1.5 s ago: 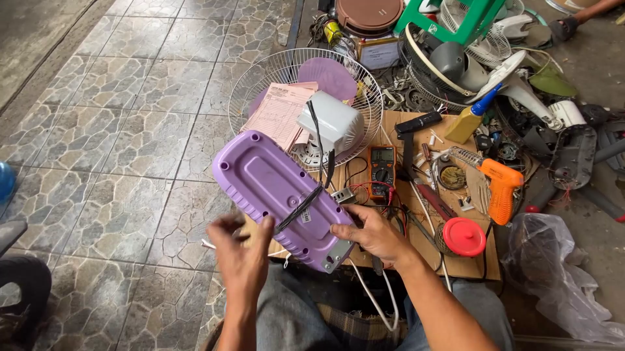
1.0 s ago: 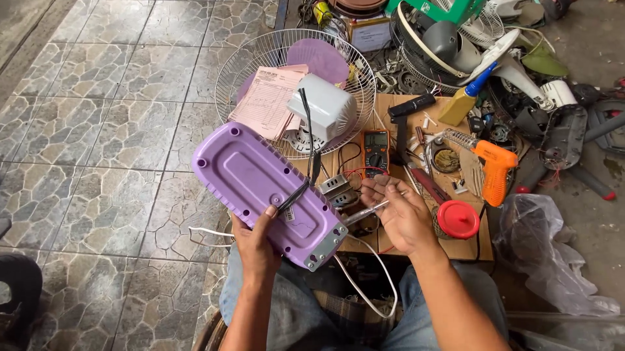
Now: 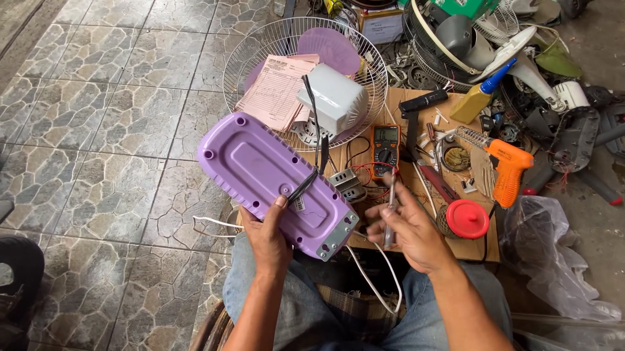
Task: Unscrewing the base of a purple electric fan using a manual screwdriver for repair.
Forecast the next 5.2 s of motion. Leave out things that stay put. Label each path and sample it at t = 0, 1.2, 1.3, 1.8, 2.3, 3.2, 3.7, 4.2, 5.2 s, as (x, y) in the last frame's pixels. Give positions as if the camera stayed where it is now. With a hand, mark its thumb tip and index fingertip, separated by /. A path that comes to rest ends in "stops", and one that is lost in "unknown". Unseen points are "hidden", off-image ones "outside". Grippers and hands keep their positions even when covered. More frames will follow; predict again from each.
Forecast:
clear-handled screwdriver: (391, 212) (399, 212) (399, 213) (389, 224) (390, 221) (359, 213) (362, 209) (363, 214) (354, 214)
left hand: (285, 197)/(261, 193) (285, 193)/(259, 189) (284, 194)/(260, 189) (281, 200)/(257, 184) (280, 202)/(251, 185) (280, 207)/(248, 197) (284, 203)/(260, 193) (276, 212)/(257, 195) (280, 208)/(257, 191)
right hand: (385, 214)/(386, 178) (406, 210)/(410, 206) (405, 211)/(409, 206) (386, 231)/(388, 212) (391, 231)/(390, 203) (348, 219)/(352, 204) (355, 212)/(357, 203) (358, 221)/(365, 210) (344, 219)/(349, 209)

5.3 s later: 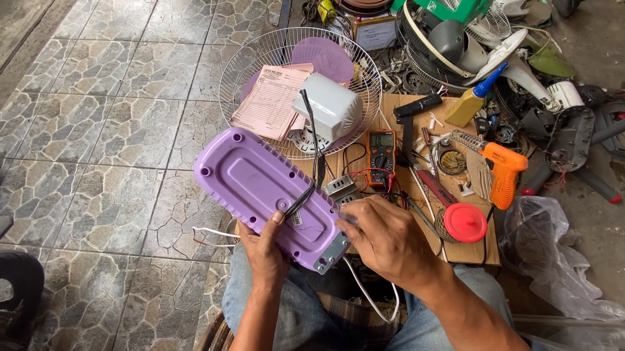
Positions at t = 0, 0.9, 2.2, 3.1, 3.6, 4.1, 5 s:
clear-handled screwdriver: (348, 219) (337, 211) hidden (330, 209) (331, 207) (333, 211) (354, 216)
black tie strap: (304, 197) (304, 191) (303, 189) (301, 187) (297, 182) (304, 187) (302, 191)
left hand: (277, 217)/(253, 201) (282, 205)/(257, 200) (284, 207)/(257, 199) (282, 205)/(253, 198) (274, 200)/(250, 197) (286, 204)/(256, 196) (275, 209)/(253, 204)
right hand: (339, 223)/(346, 214) (345, 212)/(363, 205) (347, 203)/(348, 206) (333, 209)/(354, 189) (337, 212)/(333, 192) (338, 208)/(334, 183) (370, 209)/(361, 196)

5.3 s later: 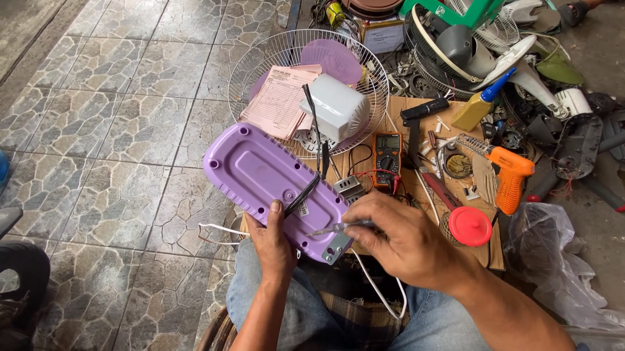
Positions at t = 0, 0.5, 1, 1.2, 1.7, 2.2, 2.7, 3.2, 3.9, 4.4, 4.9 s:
clear-handled screwdriver: (345, 226) (304, 246) (335, 227) (384, 186) (395, 222) (406, 221) (400, 238) stops
red-handled knife: (438, 188) (438, 188) (438, 188) (438, 188) (438, 188) (438, 188) (439, 147) (434, 151) (363, 213) (368, 204) (426, 167)
black tie strap: (309, 188) (311, 189) (313, 187) (308, 179) (302, 185) (303, 181) (319, 182) (315, 182) (315, 179) (316, 176) (298, 177)
left hand: (275, 203)/(261, 199) (277, 205)/(247, 208) (278, 202)/(255, 189) (289, 203)/(235, 197) (297, 200)/(287, 187) (288, 202)/(285, 197) (308, 201)/(305, 196) (296, 201)/(296, 201) (301, 192)/(295, 196) (302, 190)/(297, 194) (284, 190)/(280, 193)
right hand: (353, 229)/(345, 222) (336, 240)/(329, 239) (361, 226)/(354, 199) (403, 198)/(390, 183) (390, 233)/(388, 226) (400, 232)/(403, 228) (430, 180)/(433, 163) (429, 165)/(443, 156) (354, 209)/(337, 201) (353, 201)/(338, 191) (422, 164)/(419, 153)

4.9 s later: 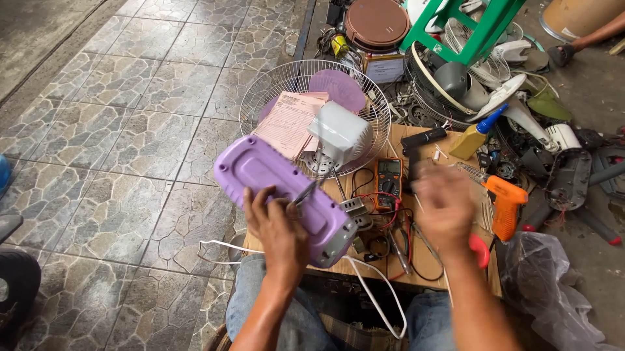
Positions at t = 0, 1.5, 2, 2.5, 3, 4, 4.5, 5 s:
purple fan base: (284, 200) (300, 197) (296, 199) (299, 199) (299, 202) (302, 194) (292, 195) (294, 195)
red-handled knife: (430, 180) (416, 174) (390, 204) (382, 203) (458, 156) (384, 191) (386, 198) (367, 204)
black tie strap: (306, 193) (325, 189) (323, 192) (325, 192) (325, 195) (329, 186) (319, 185) (322, 186)
left hand: (292, 205)/(288, 208) (314, 203)/(309, 206) (305, 206)/(305, 209) (309, 206)/(308, 210) (308, 209)/(308, 216) (317, 198)/(313, 202) (297, 199)/(298, 205) (304, 201)/(304, 207)
right hand: (423, 184)/(420, 174) (362, 187)/(357, 188) (372, 215)/(363, 204) (361, 208)/(340, 200) (428, 151)/(422, 132) (360, 198)/(353, 190) (368, 207)/(361, 193) (342, 210)/(332, 194)

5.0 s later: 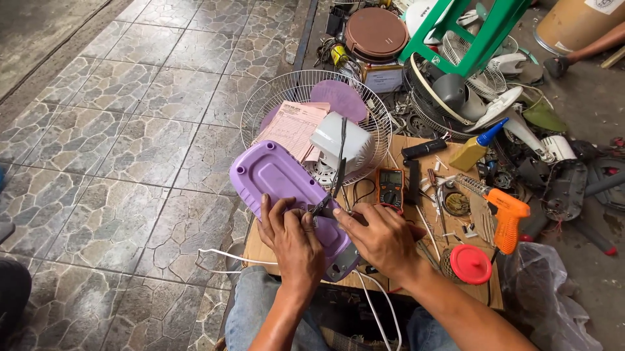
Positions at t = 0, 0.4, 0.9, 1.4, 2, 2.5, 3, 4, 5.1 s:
purple fan base: (296, 209) (295, 209) (295, 208) (295, 208) (299, 207) (297, 205) (271, 213) (290, 220) (294, 217)
clear-handled screwdriver: (405, 270) (405, 270) (405, 270) hidden hidden hidden (397, 254) (362, 280) (334, 293)
red-handled knife: (371, 220) (359, 215) (454, 196) (421, 221) stops
black tie strap: (325, 201) (325, 200) (310, 209) (301, 211) (207, 253) stops
left hand: (306, 215)/(306, 221) (309, 217)/(308, 218) (303, 219)/(303, 219) (304, 219)/(301, 222) (230, 194)/(181, 184) (299, 213)/(268, 198) (265, 216)/(250, 211) (288, 231)/(266, 213) (293, 233)/(269, 215)
right hand: (344, 224)/(335, 208) (334, 218)/(330, 203) (445, 188)/(452, 165) (363, 219)/(355, 206) (352, 225)/(346, 209) (356, 221)/(347, 209) (396, 268)/(404, 257) (372, 290)/(373, 281) (324, 300)/(327, 290)

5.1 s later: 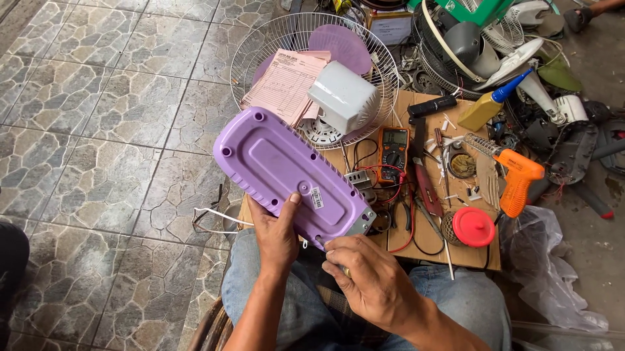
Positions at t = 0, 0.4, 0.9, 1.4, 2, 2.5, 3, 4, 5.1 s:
clear-handled screwdriver: (338, 261) (335, 245) (321, 237) hidden hidden (334, 220) (345, 218) hidden (328, 228)
left hand: (292, 195)/(266, 176) (295, 195)/(267, 174) (289, 186)/(259, 165) (291, 183)/(264, 166) (292, 182)/(263, 166) (288, 183)/(260, 172) (283, 184)/(254, 175) (288, 187)/(263, 174) (289, 188)/(260, 174)
right hand: (325, 267)/(330, 257) (326, 252)/(341, 246) (331, 256)/(326, 252) (344, 237)/(340, 244) (349, 227)/(340, 228) (331, 225)/(322, 227) (357, 217)/(336, 217) (345, 227)/(342, 239) (327, 234)/(340, 226)

